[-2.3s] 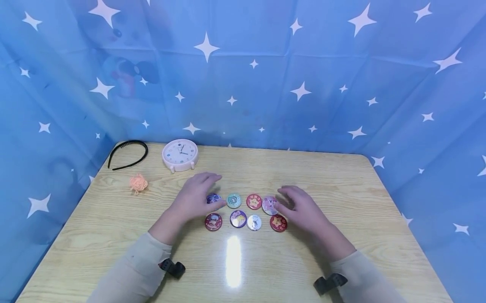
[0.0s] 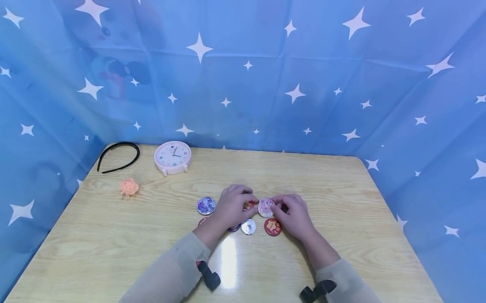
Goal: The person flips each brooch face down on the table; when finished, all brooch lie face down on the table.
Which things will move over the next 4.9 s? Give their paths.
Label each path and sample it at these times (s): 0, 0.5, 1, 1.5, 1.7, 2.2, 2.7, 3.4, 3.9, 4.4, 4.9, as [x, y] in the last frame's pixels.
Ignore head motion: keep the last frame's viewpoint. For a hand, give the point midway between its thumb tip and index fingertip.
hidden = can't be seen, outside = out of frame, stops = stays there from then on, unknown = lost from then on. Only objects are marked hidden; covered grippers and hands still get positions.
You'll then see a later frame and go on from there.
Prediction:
left hand: [264, 206] [265, 208] [264, 205] [265, 206] [265, 205] [265, 206] [265, 204] [255, 200] [245, 202] stops
right hand: [277, 205] [279, 204] [279, 204] [279, 204] [278, 204] [279, 204] [279, 203] [259, 200] [253, 202] stops

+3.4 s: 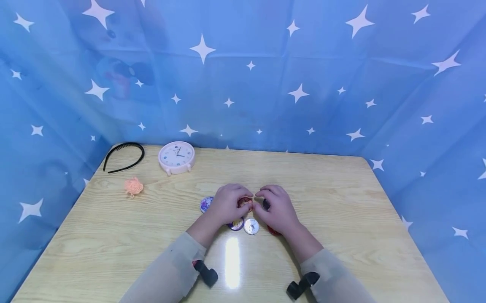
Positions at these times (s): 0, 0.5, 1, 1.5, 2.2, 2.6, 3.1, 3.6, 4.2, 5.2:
left hand: [258, 199] [247, 202] stops

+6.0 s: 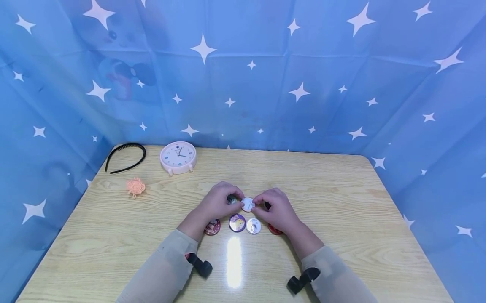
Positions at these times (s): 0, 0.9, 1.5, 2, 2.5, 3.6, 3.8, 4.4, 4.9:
left hand: [249, 201] [235, 195] [228, 195] stops
right hand: [258, 207] [250, 201] [237, 200] [236, 199] [236, 200] [238, 197] stops

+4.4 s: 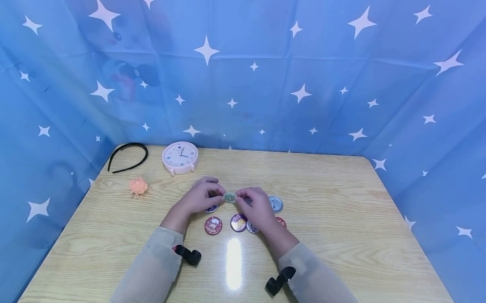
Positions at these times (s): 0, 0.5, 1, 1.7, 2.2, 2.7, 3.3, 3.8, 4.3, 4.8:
left hand: [230, 199] [231, 197] [233, 197] [233, 198] [234, 201] [234, 200] [222, 193] [208, 201] stops
right hand: [241, 197] [242, 197] [240, 198] [239, 198] [239, 200] [238, 200] [234, 198] [220, 200] stops

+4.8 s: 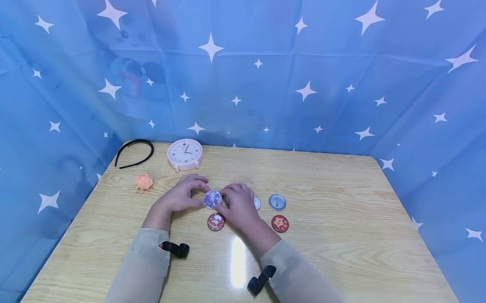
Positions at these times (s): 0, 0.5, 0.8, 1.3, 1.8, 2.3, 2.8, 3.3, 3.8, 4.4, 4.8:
left hand: [212, 199] [213, 197] [213, 195] [212, 194] [211, 195] [212, 198] [213, 196] [217, 191] [206, 207] [210, 227] [210, 226]
right hand: [222, 200] [222, 199] [223, 198] [224, 195] [224, 196] [222, 200] [223, 198] [223, 198] [219, 206] [222, 224] [220, 223]

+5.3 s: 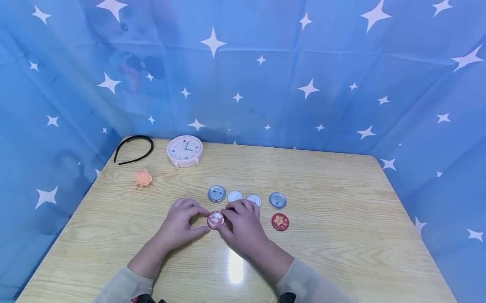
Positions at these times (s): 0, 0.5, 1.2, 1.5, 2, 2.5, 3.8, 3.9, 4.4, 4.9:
left hand: [214, 223] [215, 224] [213, 218] [213, 217] [213, 219] [213, 223] [235, 217] [242, 213] [237, 214] [241, 216]
right hand: [223, 219] [222, 219] [222, 219] [222, 220] [222, 223] [220, 226] [248, 216] stops

